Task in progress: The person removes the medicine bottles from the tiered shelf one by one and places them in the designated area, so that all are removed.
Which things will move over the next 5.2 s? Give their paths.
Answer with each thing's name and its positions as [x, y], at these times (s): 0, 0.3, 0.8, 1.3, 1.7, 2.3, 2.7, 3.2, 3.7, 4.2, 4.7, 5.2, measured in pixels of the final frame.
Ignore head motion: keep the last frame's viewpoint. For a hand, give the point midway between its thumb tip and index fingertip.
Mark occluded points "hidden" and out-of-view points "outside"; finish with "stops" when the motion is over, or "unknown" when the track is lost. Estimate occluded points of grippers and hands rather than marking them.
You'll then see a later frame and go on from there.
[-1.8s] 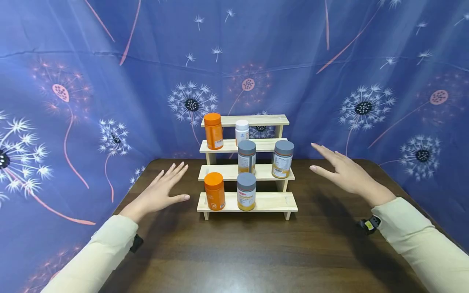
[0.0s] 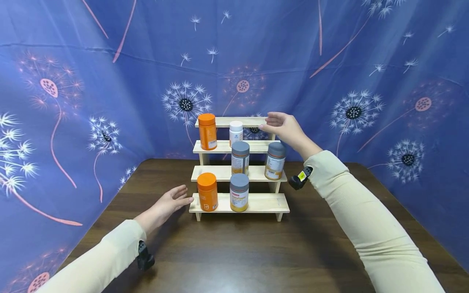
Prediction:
small white medicine bottle: [236, 133] [236, 133] [236, 133] [236, 133] [236, 133] [236, 132] [239, 131] [251, 126] [262, 124] [273, 125] [282, 127] [290, 132]
left hand: [192, 193] [195, 196] [198, 201] [200, 201] [200, 201] [200, 202] [201, 203] stops
right hand: [269, 118] [265, 118] [256, 120] [245, 124] [241, 128] [241, 131] [245, 129] [258, 121] [269, 120] [281, 120] [290, 122] [299, 127]

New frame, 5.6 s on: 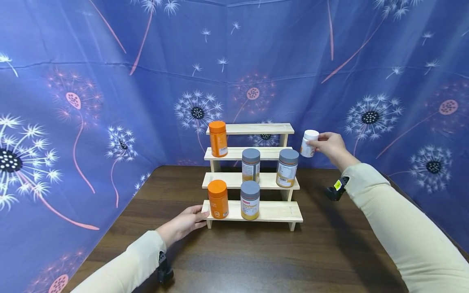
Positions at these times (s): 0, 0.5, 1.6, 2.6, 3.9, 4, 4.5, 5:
small white medicine bottle: [309, 143] [314, 154] [331, 170] [339, 180] stops
right hand: [317, 139] [323, 151] [341, 168] [349, 179] [349, 180] [349, 178] [352, 175] [354, 168]

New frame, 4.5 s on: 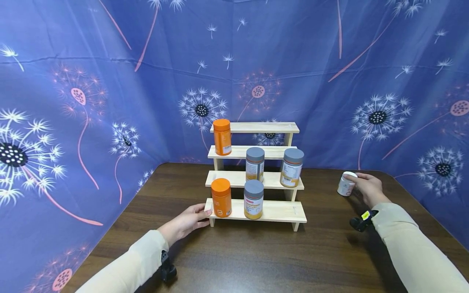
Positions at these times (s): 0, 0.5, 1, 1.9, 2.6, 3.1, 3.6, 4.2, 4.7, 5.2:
right hand: [358, 176] [360, 169] [360, 162] [349, 135] [335, 124] [329, 118] [315, 113] [296, 112] [285, 114] [269, 115]

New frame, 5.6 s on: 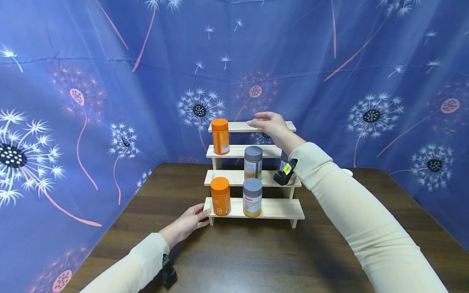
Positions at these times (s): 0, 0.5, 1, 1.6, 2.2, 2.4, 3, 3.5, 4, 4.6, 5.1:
orange medicine bottle: [221, 137] [221, 137] [221, 137] [221, 136] [220, 136] [219, 135] [232, 131] [244, 131] [252, 129] [268, 134] [277, 135]
right hand: [256, 117] [242, 119] [231, 122] [224, 125] [222, 127] [222, 125] [235, 119] [249, 119] [258, 117] [273, 122] [281, 124]

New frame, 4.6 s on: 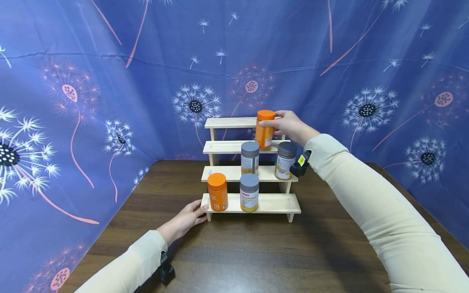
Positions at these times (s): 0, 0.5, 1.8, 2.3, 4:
orange medicine bottle: [265, 129] [273, 130] [308, 133] [317, 142] [324, 165]
right hand: [269, 118] [278, 119] [315, 120] [325, 131] [334, 156]

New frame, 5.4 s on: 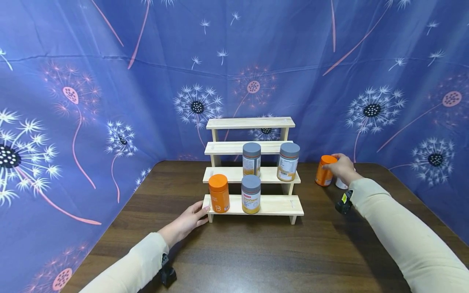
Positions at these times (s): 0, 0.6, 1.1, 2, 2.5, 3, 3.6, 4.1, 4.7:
right hand: [335, 162] [336, 160] [336, 152] [323, 144] [313, 146] [302, 149] [294, 151] stops

